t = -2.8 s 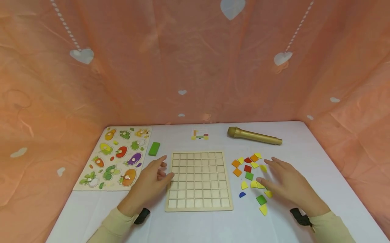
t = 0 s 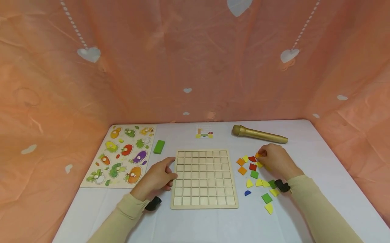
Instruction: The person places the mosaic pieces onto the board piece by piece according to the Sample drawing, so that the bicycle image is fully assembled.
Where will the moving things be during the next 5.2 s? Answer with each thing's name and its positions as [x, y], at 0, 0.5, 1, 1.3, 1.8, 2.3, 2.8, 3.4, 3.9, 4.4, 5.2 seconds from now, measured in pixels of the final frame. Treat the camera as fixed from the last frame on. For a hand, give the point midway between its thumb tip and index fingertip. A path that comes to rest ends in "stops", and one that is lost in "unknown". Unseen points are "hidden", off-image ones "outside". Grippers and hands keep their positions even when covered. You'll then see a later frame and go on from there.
orange square mosaic tile: [258, 155] [228, 157] [193, 165] [187, 167] stops
right hand: [255, 158] [226, 159] [190, 166] [185, 168] [185, 168] [185, 168] [185, 168] [191, 164] [232, 161] [239, 163] [238, 163]

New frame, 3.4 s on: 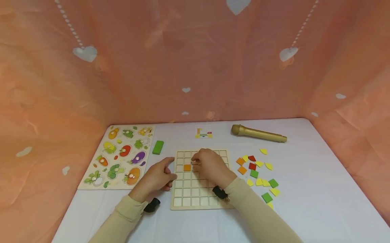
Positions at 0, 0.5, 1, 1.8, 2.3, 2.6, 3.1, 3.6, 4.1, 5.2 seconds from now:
orange square mosaic tile: [241, 161] [240, 161] [240, 161] [240, 162] [240, 161] [240, 161] [240, 161] [221, 163] [193, 172] [187, 176]
right hand: [190, 165] [231, 161] [238, 162] [237, 163] [239, 162] [239, 163] [238, 162] [219, 164] [191, 173] [184, 175]

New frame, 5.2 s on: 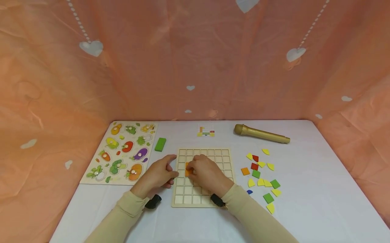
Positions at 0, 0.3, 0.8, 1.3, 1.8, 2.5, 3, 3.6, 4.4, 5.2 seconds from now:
orange square mosaic tile: [246, 171] [246, 171] [246, 171] [245, 171] [245, 171] [245, 171] [245, 172] [226, 171] [191, 180] [188, 181]
right hand: [186, 173] [186, 173] [186, 173] [214, 172] [243, 173] [244, 172] [243, 173] [225, 172] [191, 180] [187, 181]

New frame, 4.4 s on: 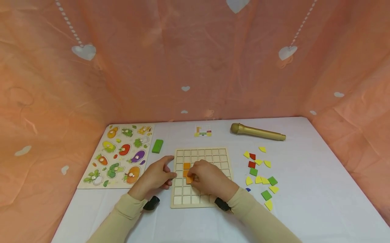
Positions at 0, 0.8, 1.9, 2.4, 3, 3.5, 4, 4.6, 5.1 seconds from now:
right hand: [189, 181] [185, 182] [185, 182] [186, 183] [186, 183] [218, 163] [243, 154] stops

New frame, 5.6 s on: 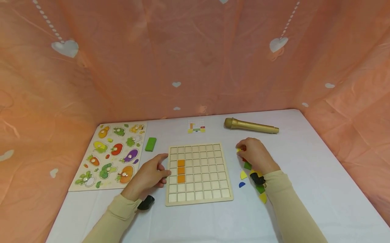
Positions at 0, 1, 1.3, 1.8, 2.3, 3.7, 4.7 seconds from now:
yellow quarter-circle mosaic tile: [239, 150] [189, 160] [188, 161] stops
right hand: [235, 151] [186, 161] [184, 162] [184, 163] [184, 163] [187, 161] [251, 157]

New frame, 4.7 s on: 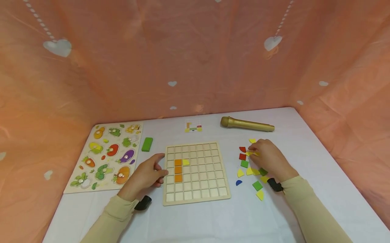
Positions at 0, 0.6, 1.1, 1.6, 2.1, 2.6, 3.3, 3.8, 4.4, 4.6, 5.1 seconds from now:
yellow quarter-circle mosaic tile: [249, 154] [250, 154] [218, 164] [174, 184] [169, 188] stops
right hand: [248, 155] [247, 157] [218, 165] [173, 186] [169, 190] [168, 190] [169, 189] [169, 189] [202, 185] [231, 184] [260, 183]

